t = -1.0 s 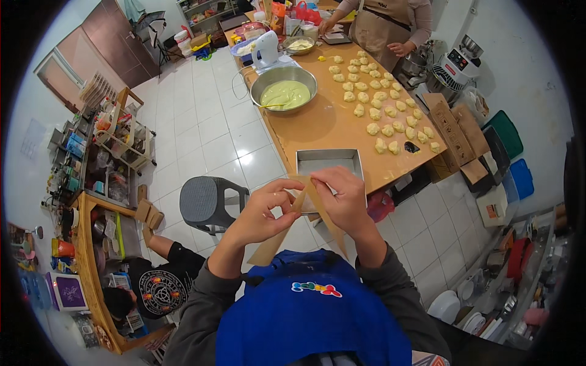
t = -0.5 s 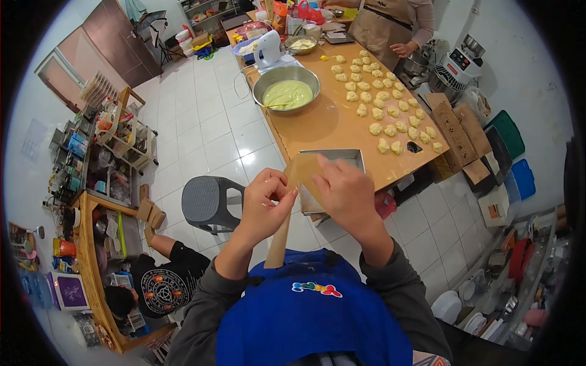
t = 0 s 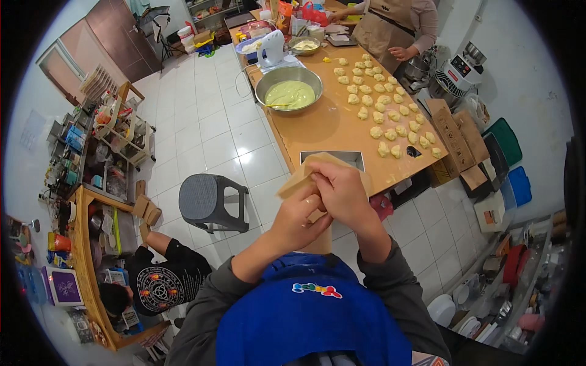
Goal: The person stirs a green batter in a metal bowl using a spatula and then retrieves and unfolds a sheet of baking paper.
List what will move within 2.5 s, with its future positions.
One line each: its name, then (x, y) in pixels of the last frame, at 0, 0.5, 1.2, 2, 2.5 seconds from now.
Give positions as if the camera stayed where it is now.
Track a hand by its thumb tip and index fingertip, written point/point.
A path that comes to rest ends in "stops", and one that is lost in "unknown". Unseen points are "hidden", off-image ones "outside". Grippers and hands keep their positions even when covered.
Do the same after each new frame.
brown baking paper sheet: (316, 188) (322, 213) (320, 216) (310, 217) (310, 201)
left hand: (326, 211)/(323, 205) (313, 193)/(315, 188) (313, 200)/(311, 198) (312, 210)/(309, 209) (293, 178)/(290, 178)
right hand: (315, 175)/(313, 169) (322, 198)/(313, 193) (325, 205)/(322, 202) (321, 214)/(320, 209) (347, 202)/(339, 188)

